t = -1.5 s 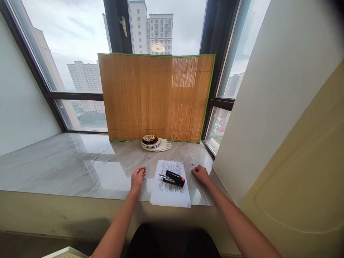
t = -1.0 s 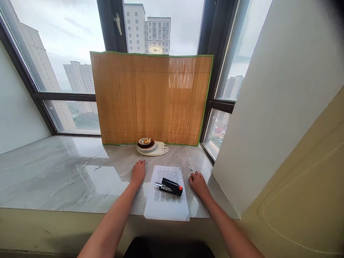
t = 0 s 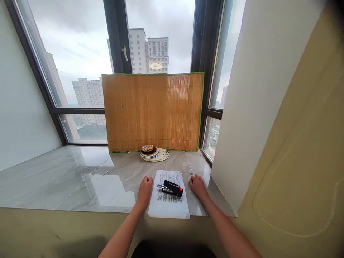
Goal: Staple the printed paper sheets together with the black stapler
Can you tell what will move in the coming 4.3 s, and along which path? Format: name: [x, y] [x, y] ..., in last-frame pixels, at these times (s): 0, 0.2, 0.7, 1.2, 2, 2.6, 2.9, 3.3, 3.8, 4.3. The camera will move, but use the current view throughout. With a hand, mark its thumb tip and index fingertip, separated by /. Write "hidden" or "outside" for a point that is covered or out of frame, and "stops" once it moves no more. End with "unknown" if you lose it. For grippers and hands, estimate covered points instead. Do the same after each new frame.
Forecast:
black stapler: [172, 188] [172, 188] [171, 188] [172, 189] [173, 188] [174, 187] [189, 178] [195, 180] [189, 183] [190, 184]
left hand: [149, 184]/[153, 183] [153, 184]/[157, 185] [163, 187]/[164, 185] [164, 190]/[165, 190] [157, 193]/[161, 189] [166, 195]/[167, 181] [166, 200]/[167, 190] [174, 197]/[174, 189] [187, 201]/[188, 189] [189, 203]/[189, 190]
right hand: [192, 179]/[191, 182] [186, 178]/[185, 183] [176, 193]/[173, 185] [176, 192]/[174, 186] [176, 192]/[174, 185] [175, 192]/[174, 185] [190, 180]/[190, 174] [196, 182]/[194, 175] [192, 183]/[186, 175] [194, 184]/[185, 177]

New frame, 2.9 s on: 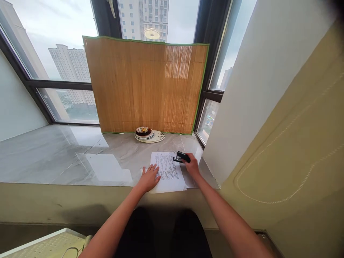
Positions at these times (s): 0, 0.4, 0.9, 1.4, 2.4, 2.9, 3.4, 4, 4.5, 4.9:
black stapler: [182, 158] [186, 159] [181, 162] [182, 163] [187, 159] [187, 160] [187, 158] [166, 167] [174, 171] [174, 171]
printed paper sheets: [167, 171] [167, 172] [164, 174] [165, 175] [165, 174] [165, 175] [165, 175] [172, 175] [178, 176] [154, 174]
left hand: [159, 176]/[160, 168] [166, 174]/[167, 167] [178, 177]/[180, 167] [180, 178]/[181, 168] [180, 178]/[180, 166] [173, 165]/[171, 155] [129, 165]/[125, 160] stops
right hand: [182, 159]/[183, 154] [188, 161]/[186, 155] [184, 162]/[179, 155] [185, 163]/[177, 157] [190, 160]/[188, 153] [189, 160]/[188, 154] [189, 160]/[190, 155] [164, 170]/[165, 166] [177, 157]/[179, 153] [157, 153]/[160, 149]

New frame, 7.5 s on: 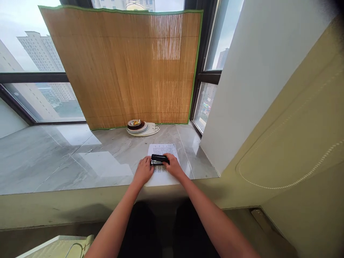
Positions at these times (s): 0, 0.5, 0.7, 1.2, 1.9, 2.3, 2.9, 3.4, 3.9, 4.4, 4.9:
black stapler: [160, 160] [163, 160] [163, 160] [159, 160] [159, 160] [165, 164] [165, 161] stops
left hand: [152, 166]/[153, 159] [152, 166]/[154, 162] [152, 166]/[153, 161] [142, 159]/[144, 155] [139, 162]/[141, 158] [143, 162]/[144, 158] [144, 164]/[145, 158] [144, 161]/[145, 160] [145, 161]/[146, 161] [142, 152]/[147, 145] [143, 151]/[147, 145]
right hand: [164, 163]/[162, 157] [171, 154]/[169, 158] [172, 155]/[170, 159] [160, 162]/[159, 158] [158, 162]/[157, 159] [152, 166]/[150, 160] [146, 166]/[141, 166] [182, 147]/[182, 146] [180, 148]/[181, 148] [182, 151]/[181, 151] [182, 151]/[181, 152]

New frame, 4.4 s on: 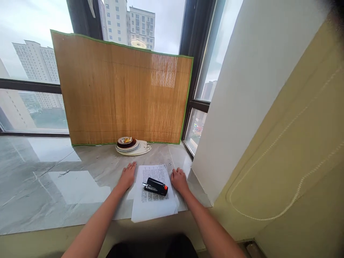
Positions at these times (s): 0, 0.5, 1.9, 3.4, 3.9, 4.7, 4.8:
left hand: [131, 173]/[137, 165] [131, 173]/[137, 165] [130, 184]/[136, 183] [146, 188]/[146, 185] stops
right hand: [174, 173]/[173, 174] [174, 174]/[173, 175] [156, 188]/[155, 181] [157, 190]/[157, 186] [157, 190]/[157, 187] [161, 186]/[160, 180] [162, 185]/[161, 179]

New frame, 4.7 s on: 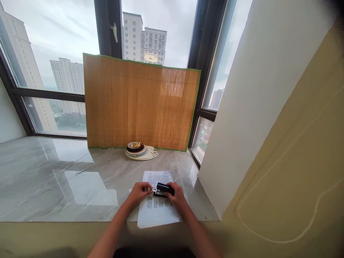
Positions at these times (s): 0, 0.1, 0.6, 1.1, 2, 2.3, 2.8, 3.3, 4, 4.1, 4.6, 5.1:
black stapler: [164, 190] [166, 189] [167, 189] [166, 190] [165, 189] [165, 189] [188, 184] [182, 184] [178, 183] stops
left hand: [153, 192]/[153, 191] [153, 191]/[153, 190] [152, 190]/[154, 188] [153, 190]/[153, 188] [155, 199]/[155, 193] [154, 191]/[156, 189] [153, 195]/[156, 193] [155, 195]/[156, 196] stops
right hand: [167, 193]/[165, 187] [168, 192]/[167, 186] [170, 187]/[169, 183] [174, 182]/[172, 187] [171, 182]/[167, 186] [165, 191]/[165, 184] [187, 185]/[189, 179] [182, 185]/[180, 178] [181, 184]/[176, 177] stops

